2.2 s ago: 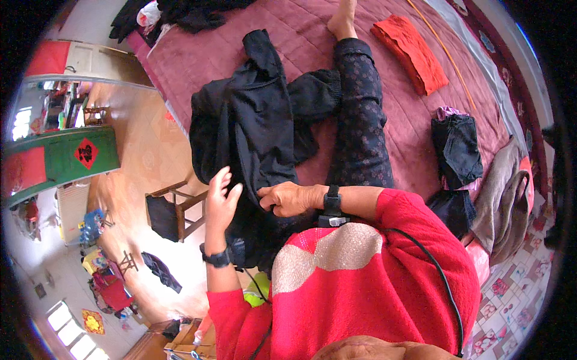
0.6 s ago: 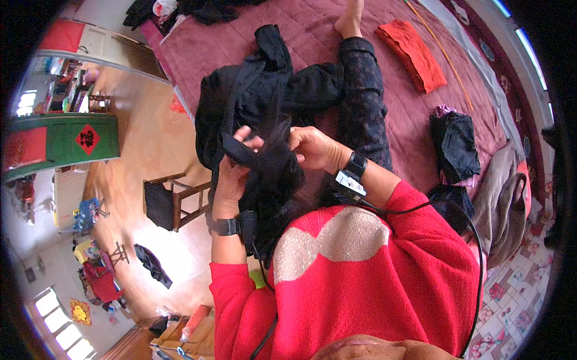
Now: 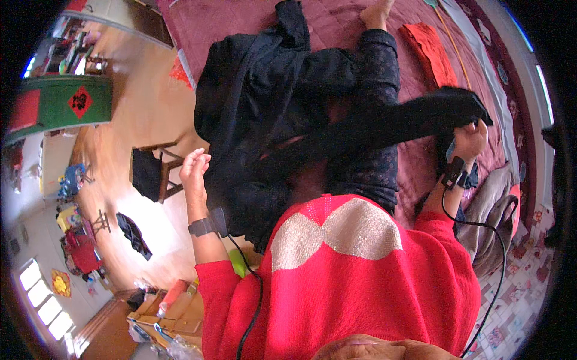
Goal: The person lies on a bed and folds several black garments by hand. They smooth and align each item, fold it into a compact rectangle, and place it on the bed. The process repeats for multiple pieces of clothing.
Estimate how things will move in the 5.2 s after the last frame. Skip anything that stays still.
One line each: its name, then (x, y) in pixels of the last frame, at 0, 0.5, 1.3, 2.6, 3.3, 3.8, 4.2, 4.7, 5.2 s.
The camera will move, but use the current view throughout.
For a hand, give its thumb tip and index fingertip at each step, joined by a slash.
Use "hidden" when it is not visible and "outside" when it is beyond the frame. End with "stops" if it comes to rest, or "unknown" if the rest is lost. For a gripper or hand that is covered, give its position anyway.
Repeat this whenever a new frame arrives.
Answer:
black leggings: (257, 166) (243, 167) (240, 163) (284, 115) (358, 5) stops
folded black garment: (307, 117) (307, 117) (307, 117) hidden (288, 117) (279, 118) (292, 119) (467, 118) (457, 158)
left hand: (201, 154)/(203, 147) (235, 177)/(228, 166) (238, 206)/(227, 190) (262, 161)/(260, 135) (257, 131)/(244, 129) (267, 122)/(266, 120) (266, 137)/(272, 131) (288, 124)/(297, 123) (303, 122)/(311, 122)
right hand: (470, 116)/(470, 111) (403, 104)/(407, 93) (365, 124)/(366, 114) (300, 142)/(277, 127) (313, 115)/(329, 98) (306, 130)/(294, 111) (311, 118)/(302, 118) (456, 143)/(472, 142) (456, 170)/(454, 167)

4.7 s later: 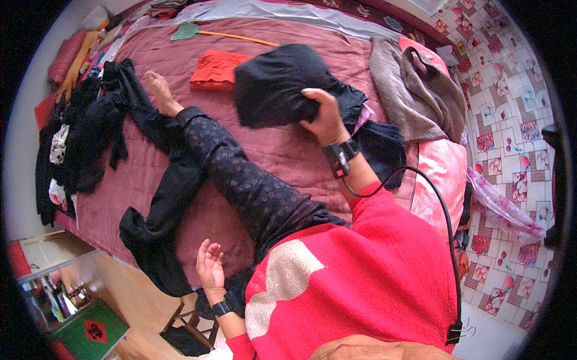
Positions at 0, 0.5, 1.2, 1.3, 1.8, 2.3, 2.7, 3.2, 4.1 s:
folded black garment: (281, 85) (331, 102) (323, 100) (325, 102) (322, 108) stops
black elastic-waist trousers: (158, 225) (158, 225) (158, 225) (158, 225) (158, 225) (163, 233) (184, 233) (179, 231) (150, 254)
left hand: (199, 248)/(206, 238) (204, 239)/(211, 230) (211, 245)/(213, 238) (211, 244)/(214, 237) (190, 217)/(174, 206) (166, 194)/(162, 190) (157, 256)/(159, 242) (202, 267)/(170, 267) (108, 343)/(99, 332)
right hand: (296, 115)/(302, 96) (341, 111)/(336, 111) (321, 94)/(333, 81) (315, 104)/(326, 93) (321, 102)/(332, 90) (300, 106)/(304, 92) (200, 209)/(185, 176) (174, 219)/(169, 227) (131, 204)/(125, 207)

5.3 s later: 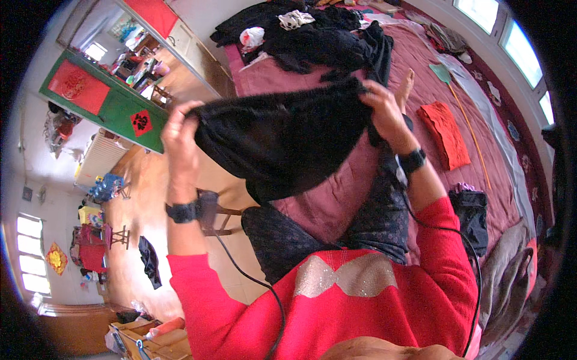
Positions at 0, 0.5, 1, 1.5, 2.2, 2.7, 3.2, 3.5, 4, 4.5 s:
black elastic-waist trousers: (279, 139) (282, 126) (285, 112) (312, 169) (318, 177) (306, 179) (302, 177) (275, 117) (288, 151) (299, 159)

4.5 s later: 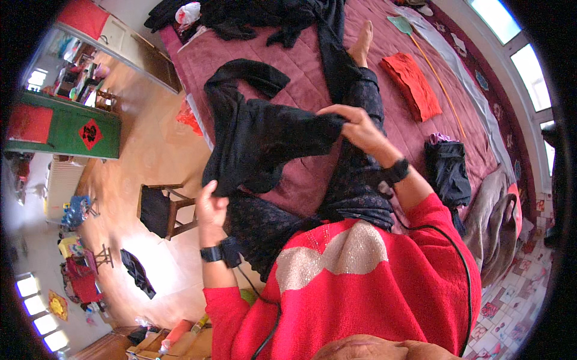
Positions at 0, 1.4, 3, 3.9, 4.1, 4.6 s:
black elastic-waist trousers: (257, 135) (268, 101) (277, 118) (275, 117) (272, 116) (272, 121)
left hand: (213, 181)/(214, 175) (232, 163)/(233, 165) (227, 172)/(231, 168) (242, 169)/(238, 171) (234, 167)/(234, 167) (231, 160)/(234, 154)
right hand: (335, 129)/(318, 117) (340, 127)/(334, 120) (323, 165)/(323, 162) (279, 181)/(277, 167) (265, 197)/(258, 178) (258, 188)/(268, 198)

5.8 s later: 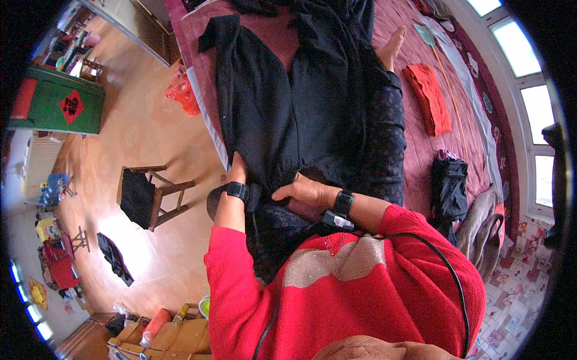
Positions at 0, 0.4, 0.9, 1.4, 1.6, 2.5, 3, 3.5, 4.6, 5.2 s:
black elastic-waist trousers: (290, 108) (291, 111) (291, 106) (293, 111) (290, 110) (293, 110) (297, 101) (302, 114) (306, 100) (306, 102)
left hand: (245, 140)/(250, 142) (248, 144)/(247, 143) (246, 176)/(246, 166) (267, 184)/(240, 172) (266, 187)/(238, 174) (272, 197)/(248, 167) (269, 198)/(265, 175) (256, 191)/(254, 176) (297, 152)/(303, 140) (300, 157)/(300, 144)
right hand: (274, 196)/(268, 189) (287, 201)/(278, 193) (273, 194)/(281, 201) (289, 201)/(286, 197) (336, 170)/(335, 169) (339, 184)/(333, 176) (355, 167)/(350, 156) (365, 176)/(361, 164) (323, 153)/(315, 144) (318, 156)/(323, 148)

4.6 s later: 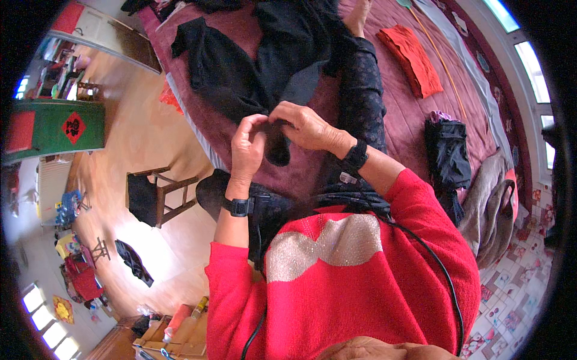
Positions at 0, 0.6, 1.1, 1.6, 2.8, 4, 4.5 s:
black elastic-waist trousers: (260, 81) (262, 82) (263, 84) (265, 73) (324, 129) (354, 124) (357, 120)
left hand: (261, 131)/(264, 118) (267, 136)/(265, 124) (267, 135)/(265, 125) (274, 130)/(277, 113) (270, 120)/(258, 120) (261, 41)/(259, 40) (323, 64)/(332, 51)
right hand: (286, 128)/(274, 120) (282, 132)/(287, 124) (279, 137)/(285, 121) (291, 137)/(295, 114) (396, 172)/(396, 165) (425, 206)/(424, 204) (425, 209)/(422, 205)

